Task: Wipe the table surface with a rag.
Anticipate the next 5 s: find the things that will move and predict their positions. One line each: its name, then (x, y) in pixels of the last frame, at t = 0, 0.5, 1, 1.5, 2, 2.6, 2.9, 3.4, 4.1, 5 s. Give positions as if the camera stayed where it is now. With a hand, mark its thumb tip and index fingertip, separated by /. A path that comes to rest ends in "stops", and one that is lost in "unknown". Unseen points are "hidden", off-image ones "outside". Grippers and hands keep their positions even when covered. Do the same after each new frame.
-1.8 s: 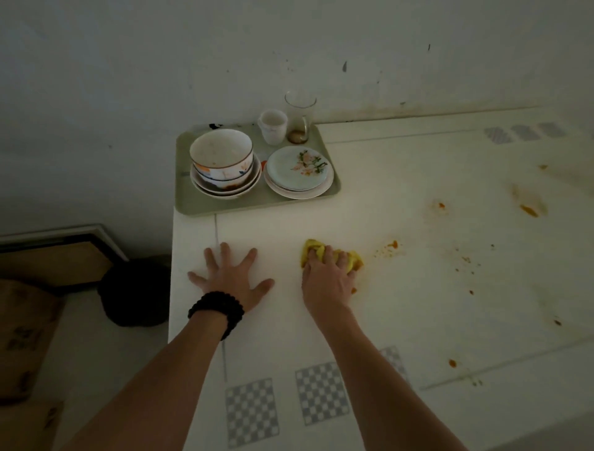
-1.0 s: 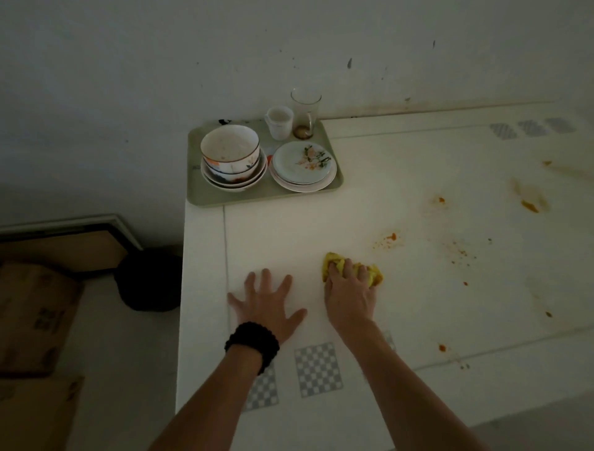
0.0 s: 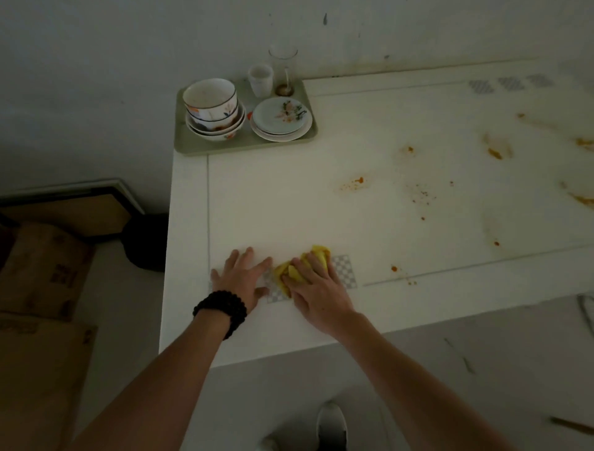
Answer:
yellow rag: (302, 267) (295, 322) (343, 321) (403, 312) (397, 278) (364, 246) (372, 225) (344, 194) (327, 153) (351, 128)
left hand: (268, 285)/(269, 257) (263, 306)/(270, 278) (306, 314)/(307, 286) (365, 294)/(362, 268) (362, 289)/(362, 264) (324, 253)/(322, 235) (323, 242)/(320, 223) (306, 203)/(310, 188) (288, 174)/(287, 162) (337, 165)/(334, 150)
right hand: (295, 292)/(287, 282) (260, 369)/(271, 326) (313, 351)/(320, 317) (389, 347)/(384, 316) (371, 299)/(371, 273) (350, 269)/(342, 247) (345, 238)/(351, 219) (317, 205)/(327, 189) (309, 169)/(310, 154) (345, 136)/(337, 132)

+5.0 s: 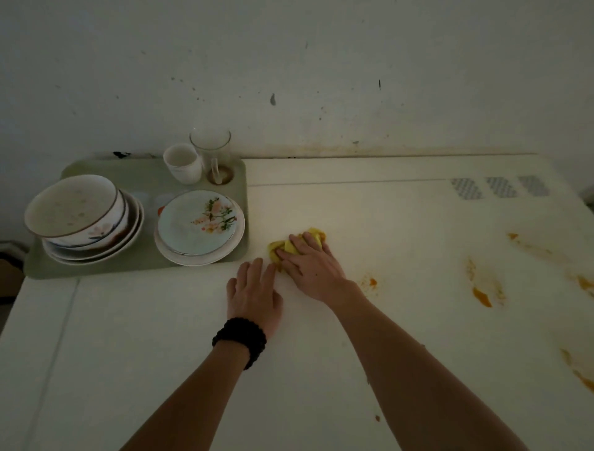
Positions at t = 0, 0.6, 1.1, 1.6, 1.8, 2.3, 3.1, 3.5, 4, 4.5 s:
yellow rag: (296, 246) (364, 222) (291, 214) (304, 177) (293, 177) (340, 196) (336, 238) (382, 252) (354, 282) (341, 329)
left hand: (270, 300)/(270, 274) (300, 265)/(294, 243) (302, 264)/(289, 244) (301, 227)/(290, 205) (304, 224)/(288, 202) (304, 228)/(292, 210) (301, 259)/(304, 240) (311, 280)/(308, 257) (295, 318)/(307, 293) (268, 356)/(285, 317)
right hand: (285, 260)/(277, 247) (345, 229)/(345, 218) (288, 228)/(275, 218) (293, 185)/(287, 175) (285, 186)/(276, 178) (325, 208)/(324, 194) (326, 257)/(317, 239) (366, 267)/(360, 250) (348, 304)/(335, 286) (336, 359)/(321, 341)

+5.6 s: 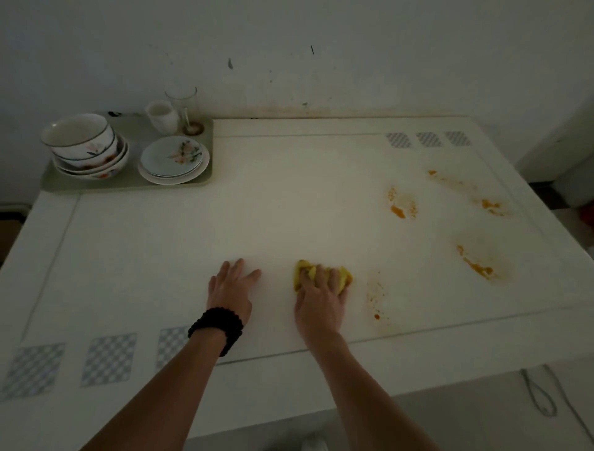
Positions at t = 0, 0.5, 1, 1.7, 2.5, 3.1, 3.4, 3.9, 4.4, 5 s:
yellow rag: (322, 276) (332, 308) (309, 357) (400, 361) (369, 281) (348, 226) (336, 191) (319, 146) (329, 131) (351, 158)
left hand: (230, 294)/(254, 264) (239, 320)/(257, 291) (280, 384)/(276, 352) (341, 376)/(338, 342) (339, 289)/(333, 268) (317, 225)/(312, 209) (307, 195)/(302, 182) (303, 164)/(296, 151) (306, 154)/(299, 141) (328, 166)/(325, 155)
right hand: (301, 302)/(304, 280) (320, 335)/(314, 317) (300, 396)/(290, 368) (384, 386)/(376, 362) (357, 302)/(348, 279) (337, 248)/(331, 232) (325, 206)/(321, 193) (308, 155)/(304, 145) (323, 138)/(317, 130) (341, 167)/(337, 156)

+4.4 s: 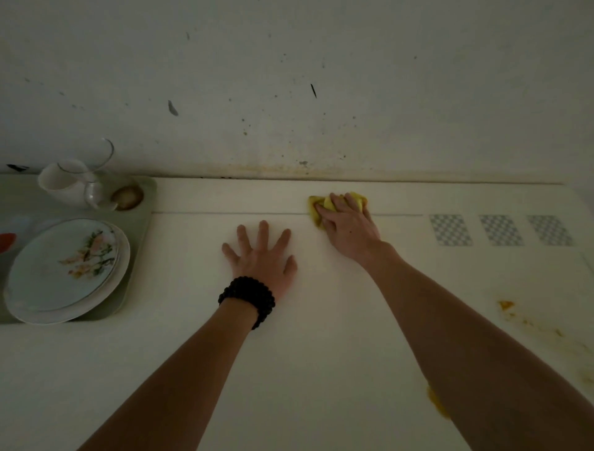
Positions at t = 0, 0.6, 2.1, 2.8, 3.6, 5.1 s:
yellow rag: (337, 207) (366, 270) outside outside outside (397, 216)
left hand: (291, 256)/(285, 227) (324, 287)/(323, 260) outside outside (402, 441)/(388, 391) (393, 256)/(372, 222)
right hand: (326, 219)/(318, 203) (346, 288)/(343, 260) outside outside outside/(425, 439) (386, 228)/(375, 209)

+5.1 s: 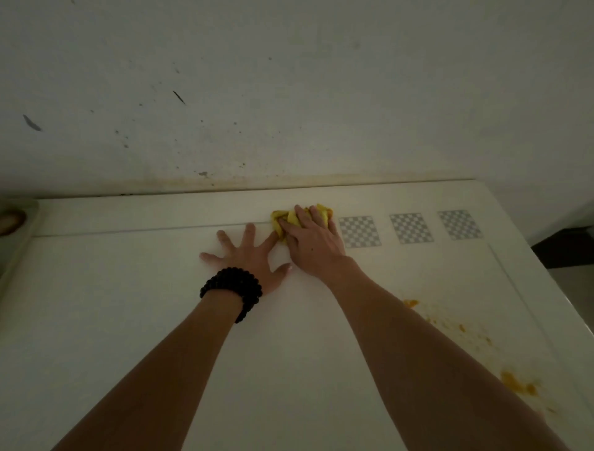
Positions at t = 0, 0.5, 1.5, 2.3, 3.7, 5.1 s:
yellow rag: (301, 220) (374, 242) (381, 258) (518, 257) (496, 289) (457, 325)
left hand: (294, 263)/(275, 229) (292, 261)/(273, 231) (348, 286)/(341, 262) (345, 290)/(337, 266) (428, 305)/(423, 276) (370, 341)/(362, 308)
right hand: (289, 234)/(280, 216) (354, 256)/(355, 232) (378, 277)/(360, 255) (500, 269)/(492, 248) (488, 309)/(468, 283) (453, 354)/(429, 323)

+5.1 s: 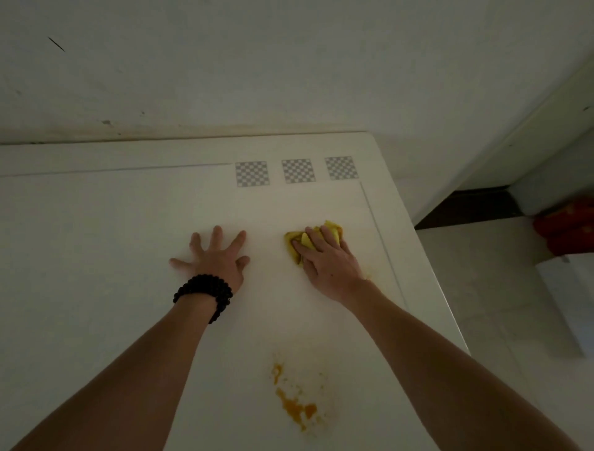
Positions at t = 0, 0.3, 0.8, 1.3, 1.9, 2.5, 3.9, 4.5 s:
yellow rag: (313, 240) (360, 252) (352, 281) (271, 284) (279, 362) outside outside (322, 350)
left hand: (244, 254)/(242, 231) (244, 255)/(242, 233) (275, 274)/(285, 259) (229, 304)/(231, 281) (221, 399)/(233, 365) outside/(246, 435) outside/(290, 417) (285, 369)/(274, 331)
right hand: (305, 259)/(296, 241) (341, 265)/(342, 244) (327, 292)/(333, 265) (248, 308)/(245, 278) (255, 394)/(251, 355) outside outside (308, 383)/(295, 345)

